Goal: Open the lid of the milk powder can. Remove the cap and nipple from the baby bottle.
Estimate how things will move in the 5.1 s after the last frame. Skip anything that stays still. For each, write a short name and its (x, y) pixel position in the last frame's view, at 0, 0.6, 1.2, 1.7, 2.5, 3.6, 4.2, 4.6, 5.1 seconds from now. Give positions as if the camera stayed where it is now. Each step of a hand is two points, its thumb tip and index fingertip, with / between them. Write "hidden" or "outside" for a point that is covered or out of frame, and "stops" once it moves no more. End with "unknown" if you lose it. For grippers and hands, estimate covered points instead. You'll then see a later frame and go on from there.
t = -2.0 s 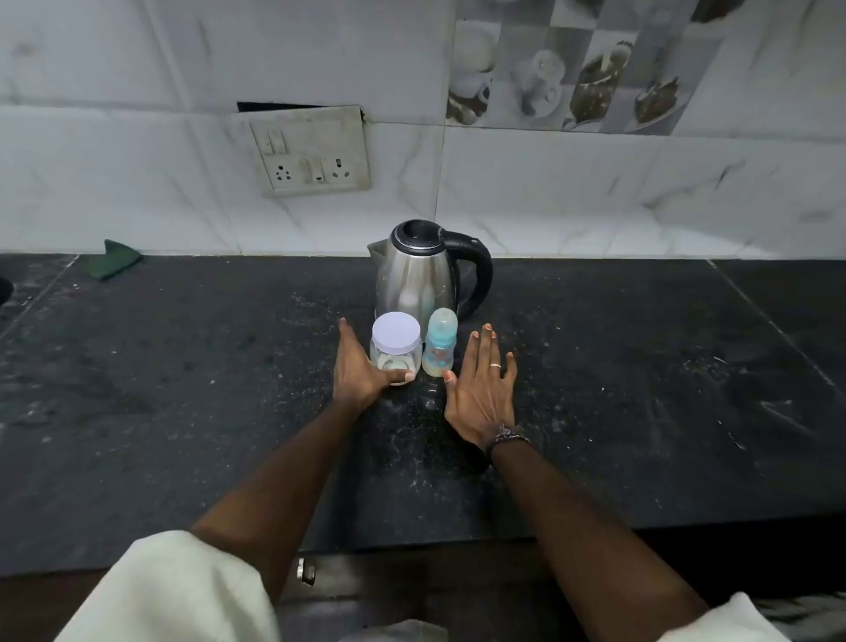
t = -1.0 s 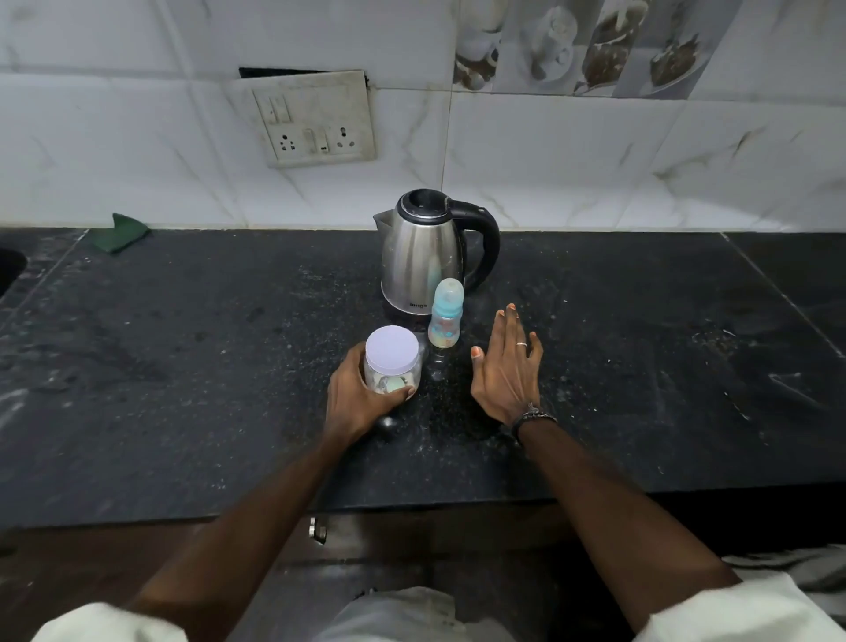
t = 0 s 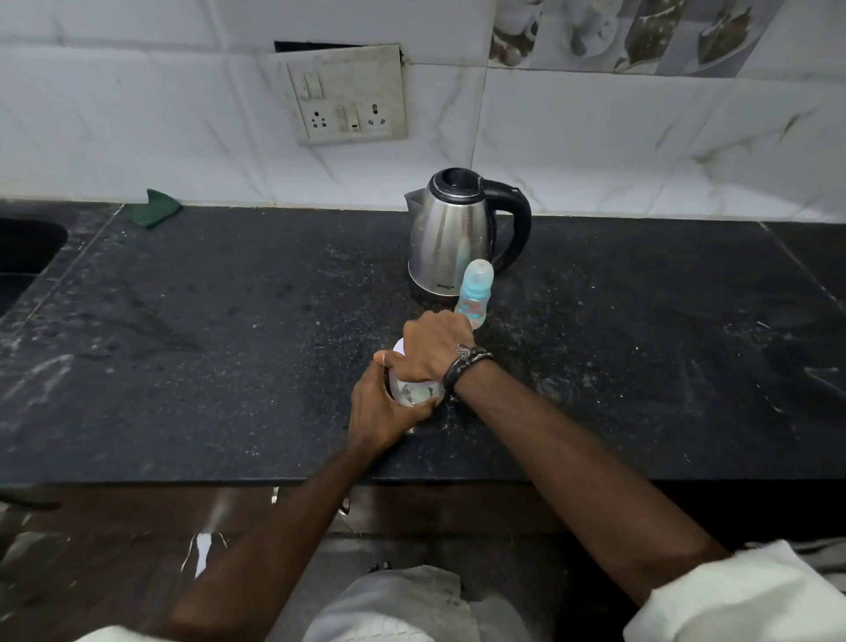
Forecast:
round lavender jar lid: (407, 352) (406, 353) (410, 366) (407, 358) (409, 361) (450, 432) stops
clear baby bottle: (472, 307) (472, 307) (472, 307) (472, 307) (472, 307) (472, 307) (472, 307) (469, 310) (483, 333)
clear bottle cap: (478, 273) (478, 273) (478, 273) (478, 273) (478, 273) (478, 273) (478, 273) (478, 273) (493, 297)
teal ring with bottle nipple: (476, 287) (476, 287) (476, 287) (476, 287) (476, 287) (476, 287) (476, 287) (476, 287) (490, 310)
right hand: (380, 351)/(420, 341) (386, 367)/(413, 344) (409, 391)/(406, 380) (393, 368)/(401, 346) (419, 383)/(393, 348) (459, 457)/(471, 438) (465, 338)/(495, 313) (459, 301)/(487, 269) (476, 324)/(495, 298)

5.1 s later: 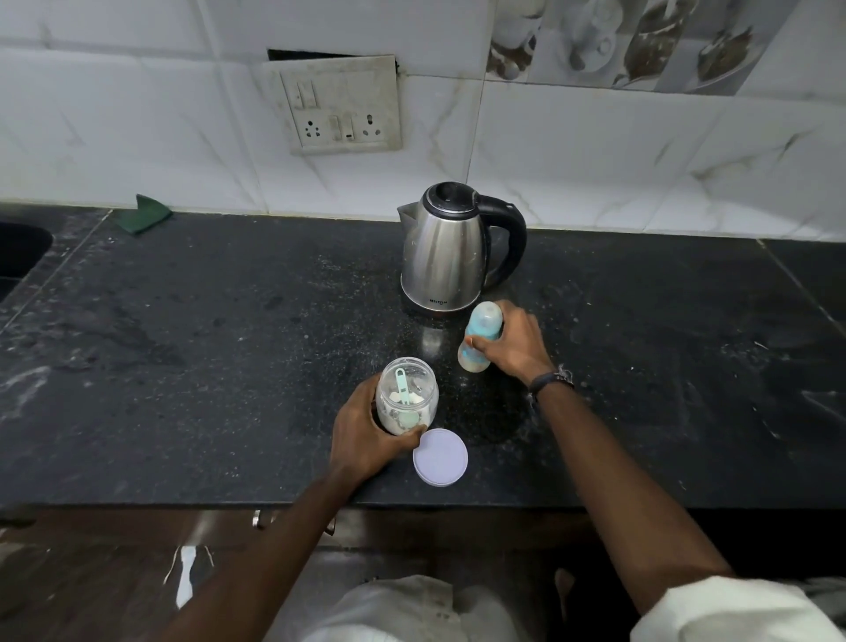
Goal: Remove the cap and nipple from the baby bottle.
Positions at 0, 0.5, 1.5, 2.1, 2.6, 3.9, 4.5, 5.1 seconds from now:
clear baby bottle: (476, 352) (493, 396) (498, 407) (502, 406) (497, 405) stops
clear bottle cap: (486, 316) (508, 362) (513, 374) (514, 374) hidden (591, 390) stops
teal ring with bottle nipple: (484, 330) (503, 374) (508, 385) (509, 386) hidden (508, 383) (508, 383) (506, 374)
left hand: (424, 433)/(390, 377) (426, 432)/(391, 379) (456, 451)/(390, 380) (510, 413)/(486, 359) (521, 405)/(504, 383) (517, 414)/(500, 370) (517, 414)/(500, 372) (510, 415)/(493, 385)
right hand: (468, 343)/(489, 317) (486, 389)/(507, 358) (490, 400)/(512, 367) (489, 398)/(510, 367) (474, 354)/(516, 377) (570, 407)/(606, 366) (557, 362)/(591, 342) (485, 361)/(519, 374)

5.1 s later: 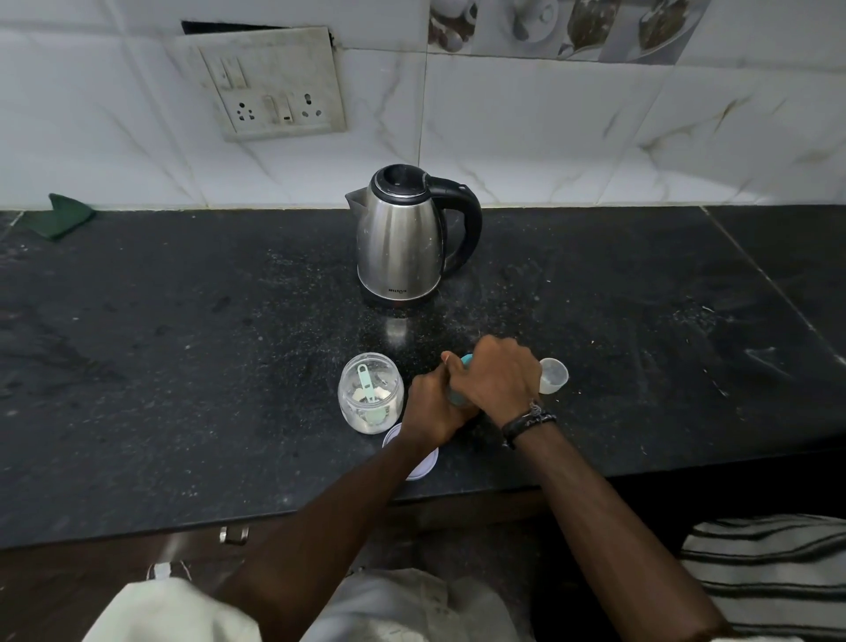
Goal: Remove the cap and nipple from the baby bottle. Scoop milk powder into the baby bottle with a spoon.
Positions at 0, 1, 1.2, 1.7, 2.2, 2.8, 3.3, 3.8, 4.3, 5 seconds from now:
teal ring with bottle nipple: (468, 363) (463, 377) (479, 375) (519, 370) (533, 409) (532, 410) (532, 411) (524, 417) stops
left hand: (477, 401)/(458, 372) (484, 399)/(463, 375) (483, 400)/(464, 380) (483, 402)/(468, 365) (483, 403)/(469, 366) (484, 406)/(468, 365) (487, 410)/(468, 365) (511, 417)/(447, 330) (416, 388)/(322, 310) (402, 430)/(355, 372)
right hand: (447, 350)/(482, 360) (439, 346)/(478, 348) (454, 358)/(470, 349) (514, 390)/(515, 359) (532, 431)/(536, 398) (533, 434)/(538, 390) (517, 422)/(545, 359) (538, 340)/(541, 344) (396, 336)/(393, 332) (359, 364)/(363, 366)

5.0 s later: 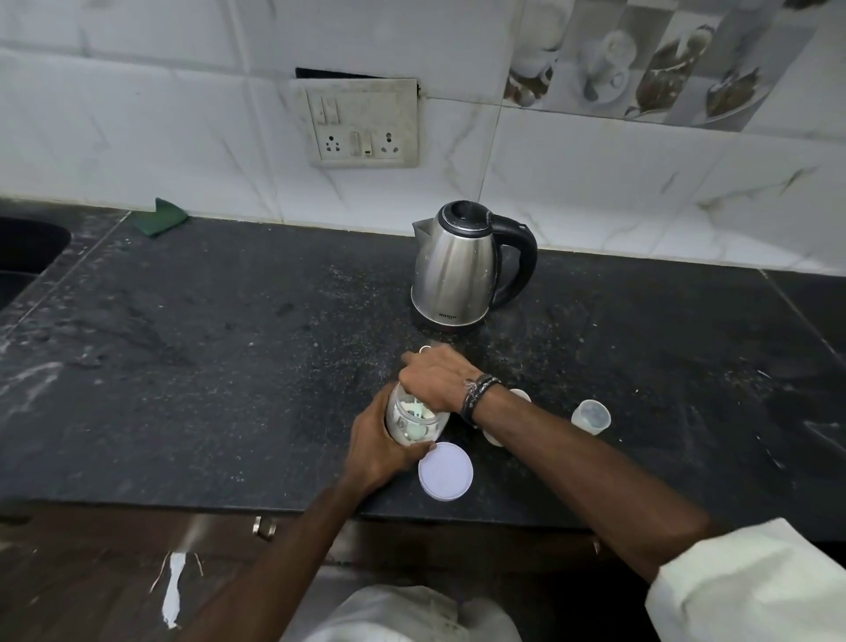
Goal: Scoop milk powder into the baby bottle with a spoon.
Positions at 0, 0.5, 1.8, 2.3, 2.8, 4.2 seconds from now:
clear milk powder jar: (416, 417) (410, 406) (408, 400) (410, 405) (411, 408) (403, 403)
pale green measuring scoop: (416, 410) (410, 394) (408, 401) (412, 402) (411, 404) (464, 362)
left hand: (442, 447)/(401, 387) (436, 437)/(391, 380) (442, 427)/(405, 368) (436, 433)/(396, 373) (435, 437)/(397, 377) (434, 439)/(386, 375)
right hand: (409, 378)/(411, 381) (422, 385)/(439, 371) (428, 394)/(426, 382) (432, 386)/(430, 386) (418, 409)/(425, 419) (499, 361)/(497, 377)

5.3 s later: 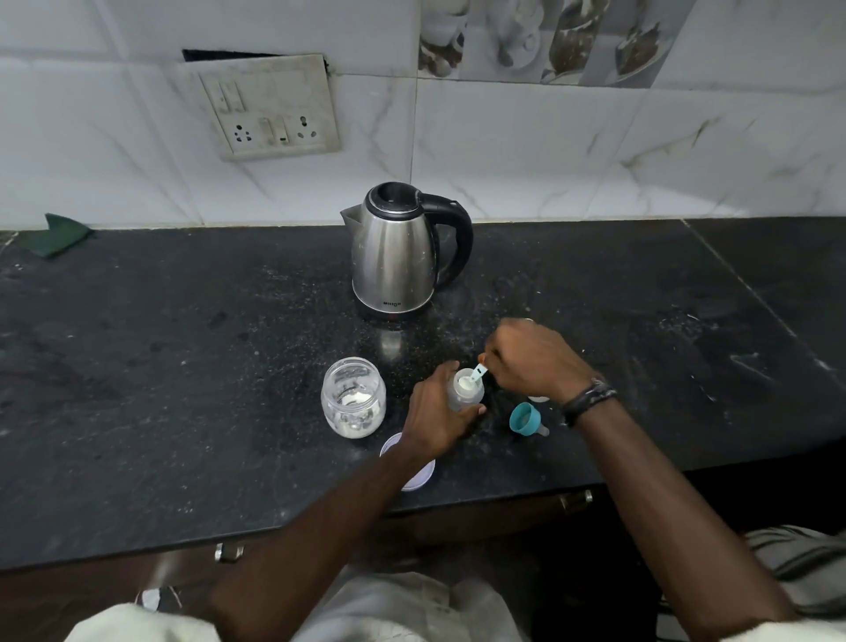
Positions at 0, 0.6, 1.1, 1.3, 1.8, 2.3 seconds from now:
right hand: (483, 351)/(508, 367) (468, 375)/(488, 382) (470, 380)/(484, 385) (475, 380)/(480, 386) (474, 376)/(484, 381) (475, 372)/(484, 378)

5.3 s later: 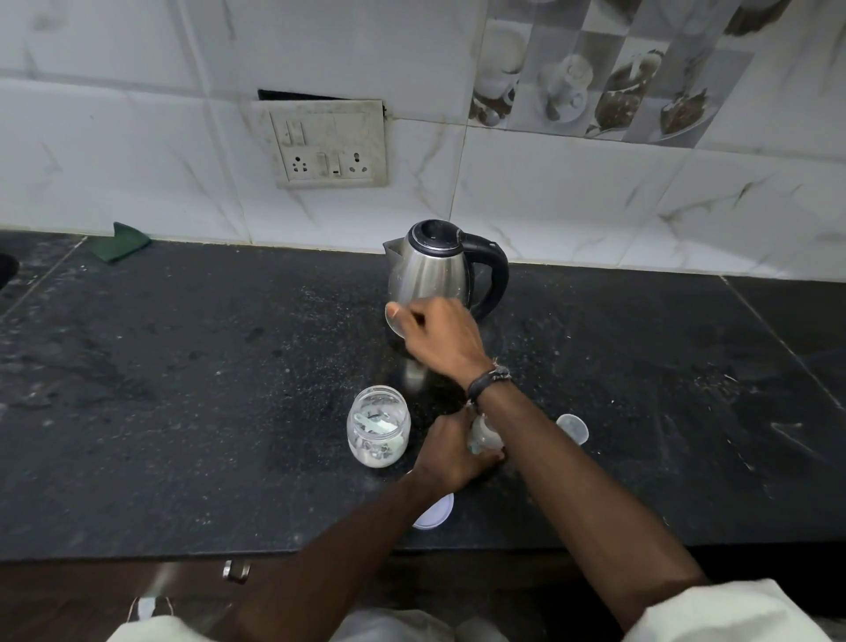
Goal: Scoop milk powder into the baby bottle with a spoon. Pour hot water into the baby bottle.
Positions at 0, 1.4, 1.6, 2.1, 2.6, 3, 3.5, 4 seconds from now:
steel electric kettle with black handle: (432, 277) (436, 290) (450, 307) (524, 336) (538, 352) (550, 359) stops
right hand: (393, 304)/(414, 340) (498, 242)/(492, 265) (510, 254)/(509, 271) (566, 253)/(560, 269) (566, 275)/(584, 288) (565, 287)/(590, 298) (558, 292)/(591, 298) (554, 294)/(585, 302)

